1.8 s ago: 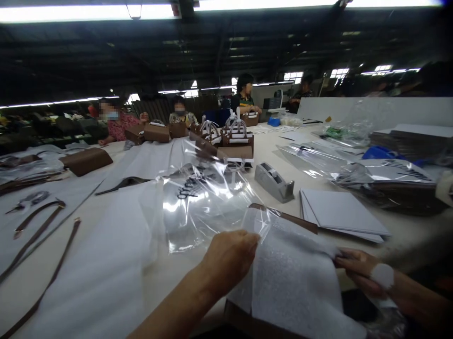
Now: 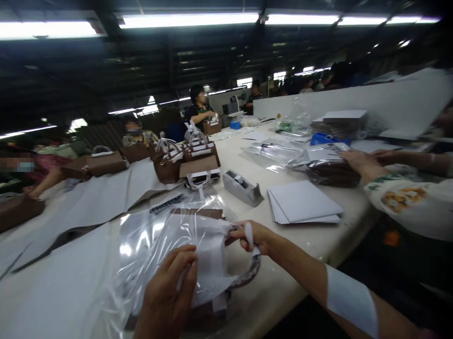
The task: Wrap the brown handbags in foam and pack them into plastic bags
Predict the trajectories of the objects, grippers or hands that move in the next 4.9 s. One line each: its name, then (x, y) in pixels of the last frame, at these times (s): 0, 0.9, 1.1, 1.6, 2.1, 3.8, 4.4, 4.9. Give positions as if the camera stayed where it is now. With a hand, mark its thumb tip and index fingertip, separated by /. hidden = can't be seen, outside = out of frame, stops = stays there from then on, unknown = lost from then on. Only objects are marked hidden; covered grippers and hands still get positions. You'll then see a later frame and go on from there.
foam-wrapped brown handbag: (198, 256) (182, 259) stops
clear plastic bag: (173, 259) (161, 260) (161, 260) (161, 260) (161, 260) (166, 289) (162, 281) (160, 287)
white cardboard sheet: (303, 201) (303, 201) (303, 201) (294, 201) (296, 202) (284, 258) (232, 251) (171, 273)
left hand: (194, 263)/(199, 260) (284, 258)/(279, 250) (282, 235)/(286, 241) (286, 233)/(282, 220) (285, 231)/(283, 220) (218, 294)/(222, 293) (206, 300)/(213, 303) (218, 283)/(217, 261)
right hand: (231, 234)/(228, 233) (300, 237)/(292, 214) (300, 243)/(290, 223) (304, 232)/(294, 210) (303, 231)/(294, 211) (280, 234)/(285, 237) (236, 230)/(241, 235) (213, 237)/(216, 239)

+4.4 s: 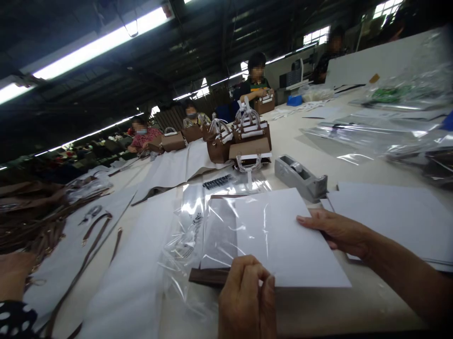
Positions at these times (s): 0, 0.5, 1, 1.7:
clear plastic bag: (212, 243) (210, 247) (217, 233) (228, 212)
white cardboard sheet: (280, 240) (218, 239) (211, 226) (211, 226)
left hand: (263, 281)/(271, 288) (268, 267)/(269, 246) unknown
right hand: (295, 223)/(299, 229) (265, 222)/(267, 225) (395, 252)/(375, 220) (352, 190)/(351, 188)

